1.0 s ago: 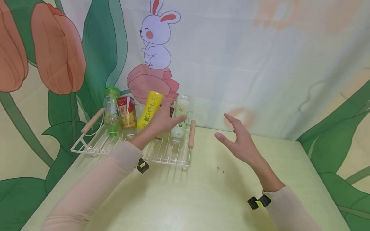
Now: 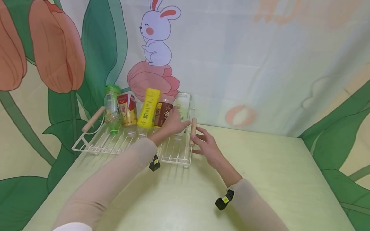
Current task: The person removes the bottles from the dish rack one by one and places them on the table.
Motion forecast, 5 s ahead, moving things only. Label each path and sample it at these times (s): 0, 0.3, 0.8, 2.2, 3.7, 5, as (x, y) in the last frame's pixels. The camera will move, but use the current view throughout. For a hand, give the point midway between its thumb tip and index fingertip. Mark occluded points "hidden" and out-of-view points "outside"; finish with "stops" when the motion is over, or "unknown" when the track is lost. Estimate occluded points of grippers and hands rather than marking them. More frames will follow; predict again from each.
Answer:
pale green and white bottle: (182, 114) (187, 116) (187, 117) (195, 110) (214, 135) (290, 126)
left hand: (184, 114) (186, 120) (186, 120) (189, 117) (207, 135) (164, 113)
right hand: (193, 130) (193, 129) (194, 129) (220, 121) (218, 134) (279, 127)

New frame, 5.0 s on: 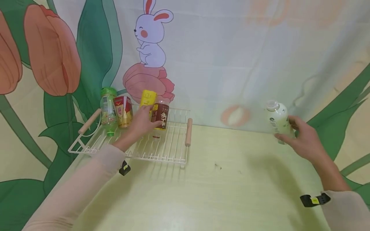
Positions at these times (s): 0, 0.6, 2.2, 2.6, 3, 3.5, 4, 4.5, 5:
pale green and white bottle: (281, 123) (299, 132) (297, 145) (297, 141) stops
brown label bottle: (160, 118) (162, 116) (166, 119) (169, 114) (186, 120) (199, 124) (201, 128) (201, 129) (201, 131)
left hand: (160, 114) (163, 116) (165, 119) (172, 114) (185, 121) (197, 126) (200, 128) (200, 130) (201, 132)
right hand: (273, 126) (285, 134) (285, 155) unknown

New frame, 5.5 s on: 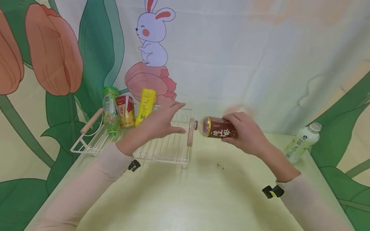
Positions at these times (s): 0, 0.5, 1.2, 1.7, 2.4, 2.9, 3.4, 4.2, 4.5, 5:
brown label bottle: (216, 127) (250, 122) (271, 133) (275, 140) (274, 144) (274, 144) (280, 139) stops
yellow bottle: (146, 110) (146, 110) (146, 111) (147, 111) (151, 112) (151, 111) (151, 111) (178, 105) (193, 111) (208, 127)
left hand: (186, 118) (159, 107) (147, 109) (150, 112) (151, 118) (151, 119) (151, 119) (174, 112) (184, 116) (199, 128)
right hand: (220, 128) (247, 124) (264, 133) (266, 138) (265, 143) (265, 143) (266, 151) (242, 128) (232, 122) (215, 126)

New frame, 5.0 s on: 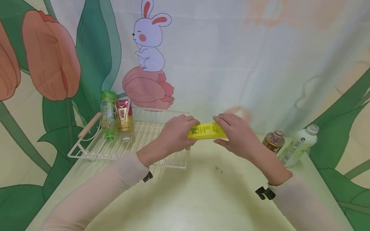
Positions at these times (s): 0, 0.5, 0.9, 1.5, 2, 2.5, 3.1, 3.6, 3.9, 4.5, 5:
yellow bottle: (204, 132) (203, 135) (203, 139) (202, 140) (210, 133) (237, 122) (250, 129) (252, 135) (251, 138) stops
left hand: (196, 132) (199, 135) (199, 137) (198, 137) (183, 129) (148, 110) (130, 116) (131, 117) (133, 118) (134, 121) (134, 124)
right hand: (212, 130) (208, 135) (208, 137) (208, 137) (217, 132) (236, 126) (243, 133) (243, 137) (243, 140) (244, 143) (242, 145)

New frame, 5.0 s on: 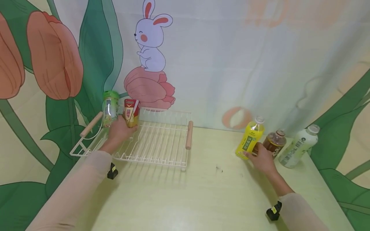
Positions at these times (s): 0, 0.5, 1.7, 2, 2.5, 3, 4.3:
red and gold label bottle: (131, 116) (135, 113) (193, 133) (195, 138) (196, 141) (198, 141) (223, 125)
left hand: (135, 123) (139, 119) (189, 133) (194, 135) (195, 137) (196, 138) (134, 107)
right hand: (243, 145) (244, 154) (210, 134) (204, 135) (204, 138) (203, 139) (222, 131)

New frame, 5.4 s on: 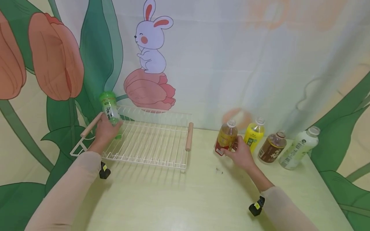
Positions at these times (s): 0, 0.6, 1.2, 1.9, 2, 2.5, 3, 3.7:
bright green tea bottle: (112, 114) (112, 114) (132, 105) (179, 120) (183, 124) (190, 135) (192, 137) (202, 128)
left hand: (119, 117) (119, 119) (136, 116) (173, 124) (177, 127) (188, 134) (191, 136) (170, 115)
right hand: (223, 141) (223, 143) (223, 151) (222, 131) (218, 128) (202, 131) (203, 134) (203, 131)

